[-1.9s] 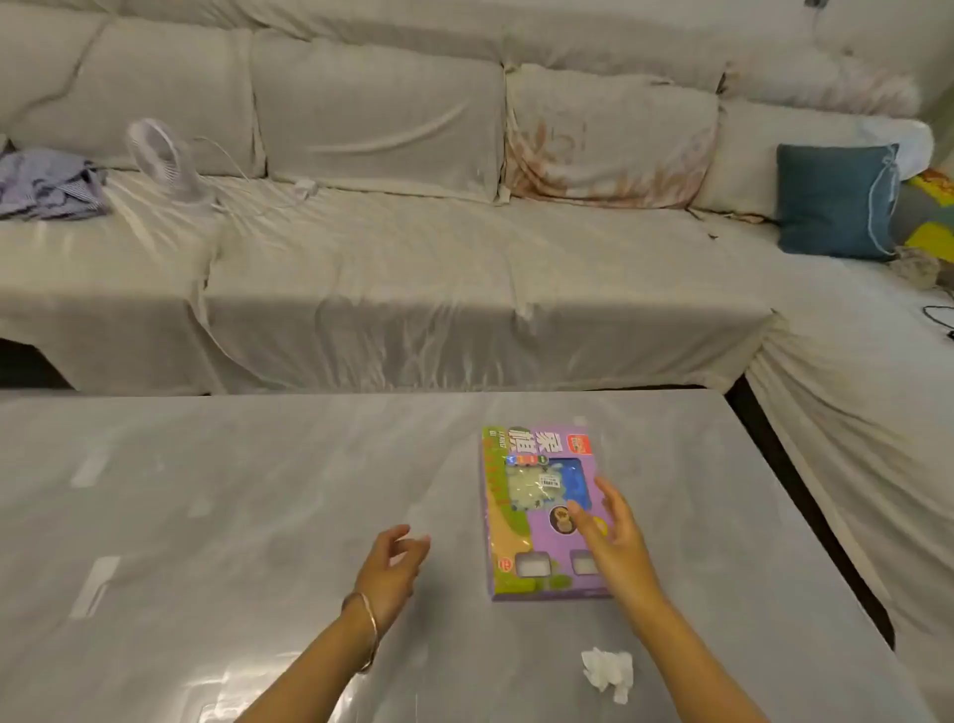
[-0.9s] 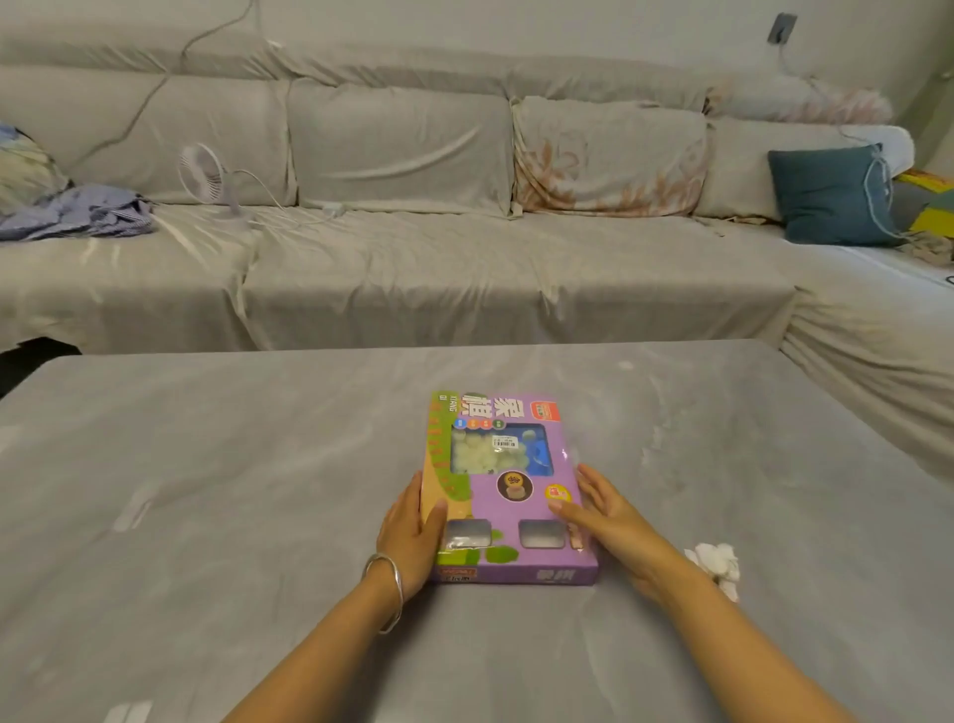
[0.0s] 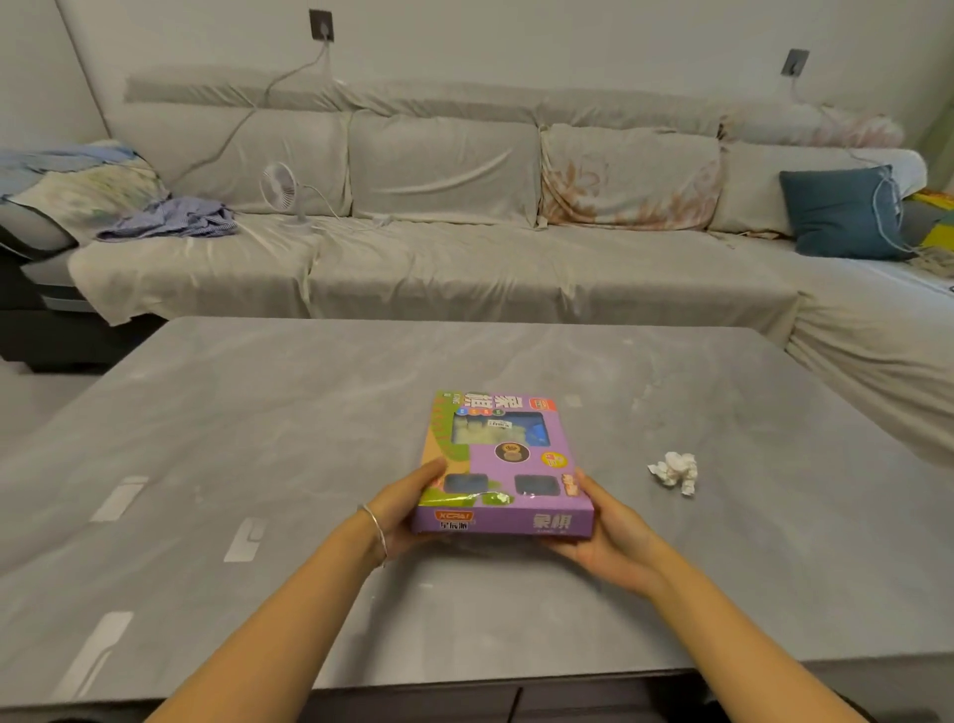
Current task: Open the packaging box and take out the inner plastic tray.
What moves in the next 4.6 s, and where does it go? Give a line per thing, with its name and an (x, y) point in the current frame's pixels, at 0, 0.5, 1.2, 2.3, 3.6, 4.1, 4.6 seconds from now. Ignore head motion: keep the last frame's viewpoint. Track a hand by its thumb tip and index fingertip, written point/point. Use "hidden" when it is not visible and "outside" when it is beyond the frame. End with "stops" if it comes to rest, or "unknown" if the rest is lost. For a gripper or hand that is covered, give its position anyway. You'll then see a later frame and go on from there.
purple xiangqi packaging box: (502, 459) (505, 453) (476, 477) (469, 483) stops
clear plastic wrapper: (499, 458) (422, 425) (312, 319) (455, 505) (644, 412) (756, 483) (763, 487)
blue chess case with clear lid: (501, 429) (500, 415) (476, 445) hidden (474, 446) stops
left hand: (448, 461)/(463, 476) (373, 444)/(369, 429) (300, 360)/(314, 349) (415, 315)/(453, 316) (625, 380)/(662, 400) (707, 447)/(731, 465) (671, 415)/(669, 410)
right hand: (570, 472)/(541, 475) (580, 465)/(556, 471) (552, 496)/(534, 503) (437, 324)/(469, 295) (644, 392)/(650, 369) (739, 460)/(778, 427) (740, 438)/(819, 375)

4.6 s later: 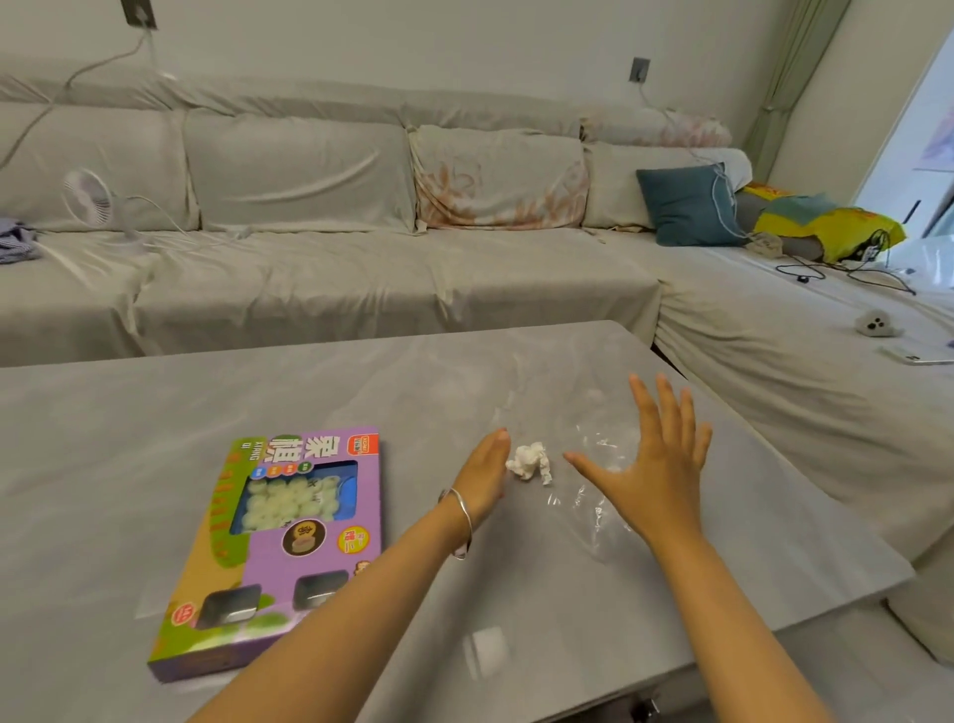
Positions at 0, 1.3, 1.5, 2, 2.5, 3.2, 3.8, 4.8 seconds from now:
purple xiangqi packaging box: (283, 543) (210, 475) (200, 475) (213, 503) (200, 514) (218, 549) (207, 557) (216, 552)
blue chess case with clear lid: (297, 498) (181, 445) (176, 446) (185, 493) (170, 483) (201, 511) (187, 518) (184, 534)
left hand: (506, 432)/(510, 423) (179, 520)/(162, 505) (72, 495)/(95, 485) (101, 530)/(98, 512) (190, 583)/(193, 480) (237, 625)/(230, 558) (214, 641)/(219, 556) (143, 526)/(125, 490)
right hand: (567, 451)/(635, 374) (270, 493)/(272, 472) (297, 475)/(285, 458) (327, 461)/(321, 460) (315, 452)/(293, 452) (324, 527)/(338, 527) (312, 536)/(329, 538) (294, 497)/(294, 505)

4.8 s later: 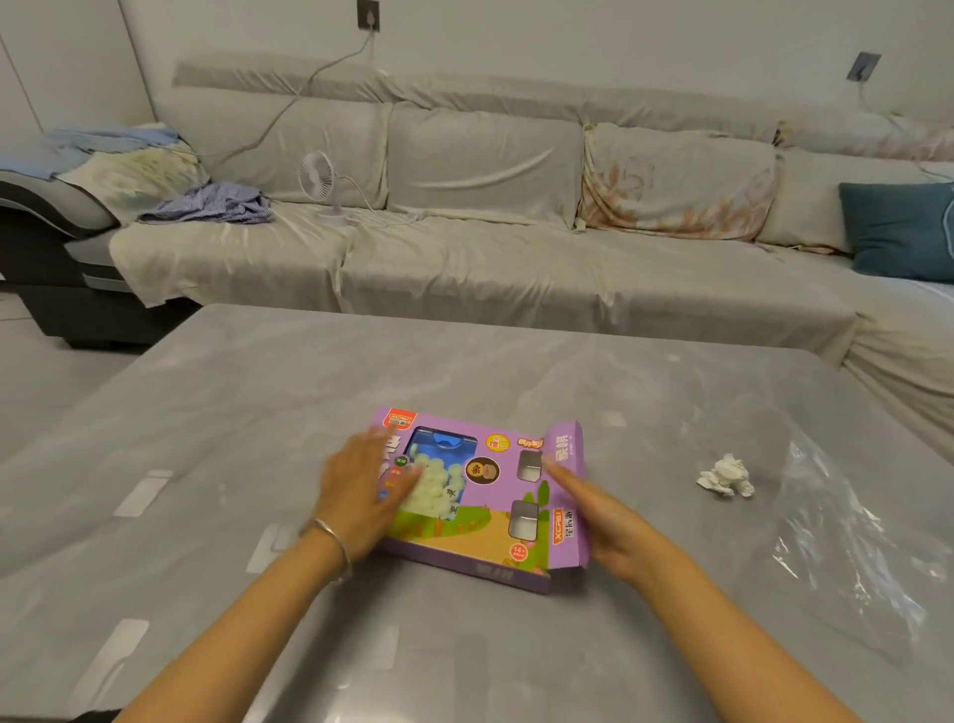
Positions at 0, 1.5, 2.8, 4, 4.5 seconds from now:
purple xiangqi packaging box: (462, 495) (415, 483) (421, 474) (396, 477) (327, 404)
clear plastic inner tray: hidden (529, 491) (614, 497) (626, 511) (559, 503)
blue chess case with clear lid: (435, 473) (410, 462) (552, 477) (560, 487) (540, 489)
left hand: (427, 458)/(394, 425) (502, 538)/(477, 463) (353, 477)/(287, 460) (404, 507)/(358, 506) (320, 438)/(285, 447)
right hand: (537, 463)/(522, 470) (523, 505)/(538, 476) (535, 483)/(523, 477) (514, 570)/(514, 509) (538, 580)/(522, 517)

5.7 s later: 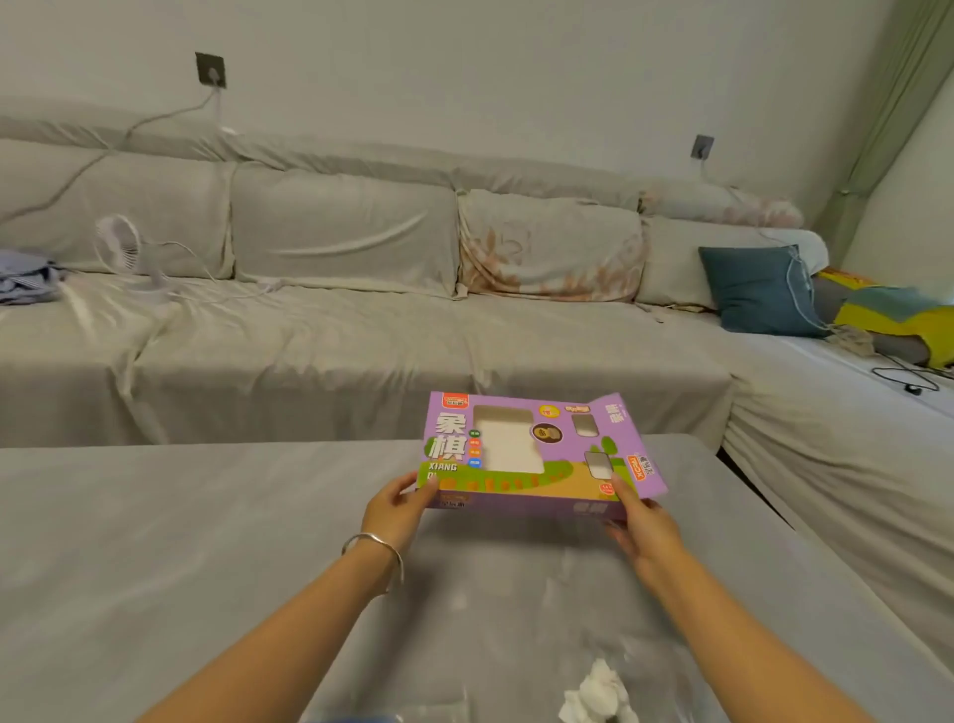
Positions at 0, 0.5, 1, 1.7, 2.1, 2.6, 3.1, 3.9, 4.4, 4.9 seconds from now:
purple xiangqi packaging box: (532, 452) (564, 479) stops
clear plastic inner tray: (425, 711) (425, 711) (425, 711) outside outside outside outside outside outside (64, 706)
blue chess case with clear lid: (358, 719) (358, 719) (358, 719) outside outside outside outside (319, 700) outside outside
left hand: (437, 480)/(427, 474) (491, 498)/(473, 491) (457, 542)/(429, 529) outside outside outside outside outside outside outside
right hand: (612, 480)/(610, 485) (623, 488)/(637, 492) (654, 463)/(671, 462) outside outside outside outside outside/(328, 659) outside outside/(269, 721)

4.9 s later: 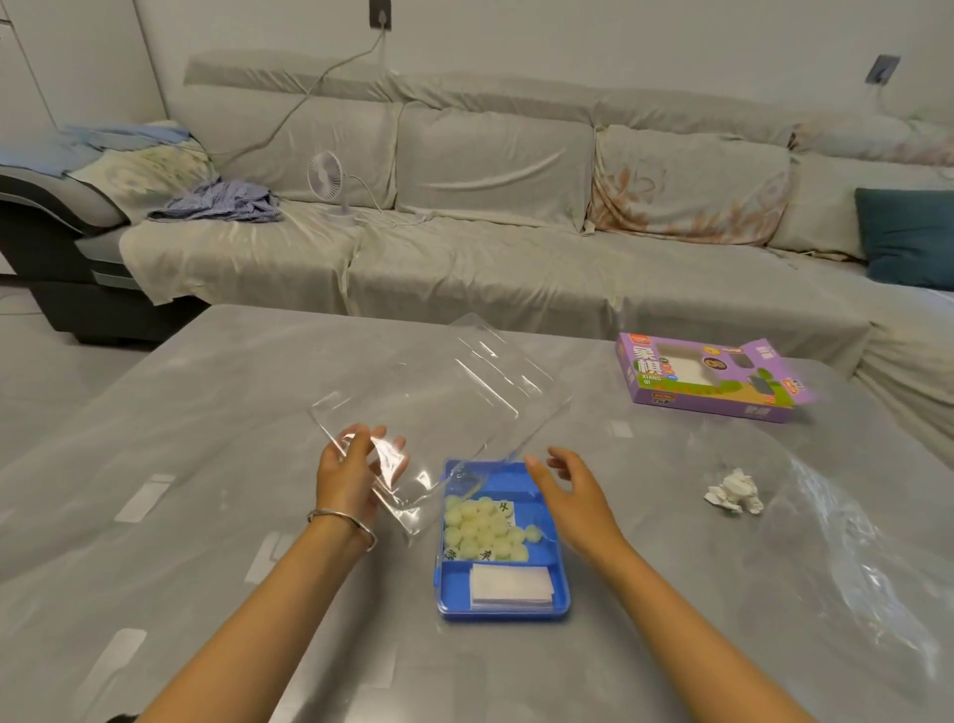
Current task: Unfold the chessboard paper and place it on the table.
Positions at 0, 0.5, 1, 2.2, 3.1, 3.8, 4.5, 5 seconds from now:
clear plastic inner tray: (440, 420) (610, 342) (701, 363) stops
blue chess case with clear lid: (501, 538) (501, 538) (501, 538) (496, 536) (501, 537) (502, 538) (474, 549) (479, 559)
left hand: (366, 428)/(371, 426) (492, 353)/(489, 358) (474, 366)/(464, 357) (482, 544)/(444, 507) (495, 532)/(487, 487) (493, 538)/(487, 490) (527, 600)/(470, 497) (359, 441)/(374, 438)
right hand: (529, 457)/(545, 446) (647, 363)/(640, 365) (716, 369)/(711, 373) (554, 520)/(563, 511) (536, 516)/(543, 511) (551, 520)/(558, 528) (526, 564)/(524, 573) (544, 563)/(557, 548)

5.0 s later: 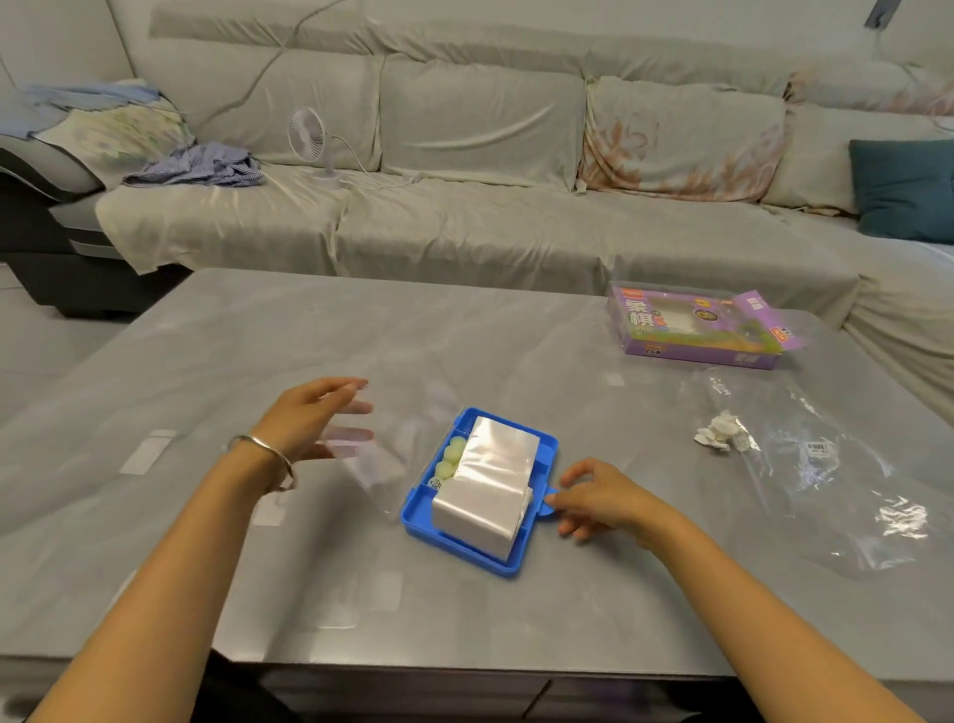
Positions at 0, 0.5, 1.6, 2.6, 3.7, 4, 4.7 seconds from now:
white folded chessboard paper: (487, 486) (489, 479) (495, 457) (555, 494) (548, 527) (535, 524) (495, 441)
left hand: (359, 386)/(372, 385) (378, 447)/(345, 419) (483, 439)/(475, 459) (496, 441)/(532, 465) (480, 415)/(494, 423) (478, 418)/(481, 420) (431, 386)/(444, 392)
right hand: (542, 500)/(554, 486) (491, 502)/(490, 452) (561, 394)/(577, 373) (531, 451)/(532, 484) (534, 430)/(532, 440) (523, 423)/(546, 394) (551, 404)/(526, 420)

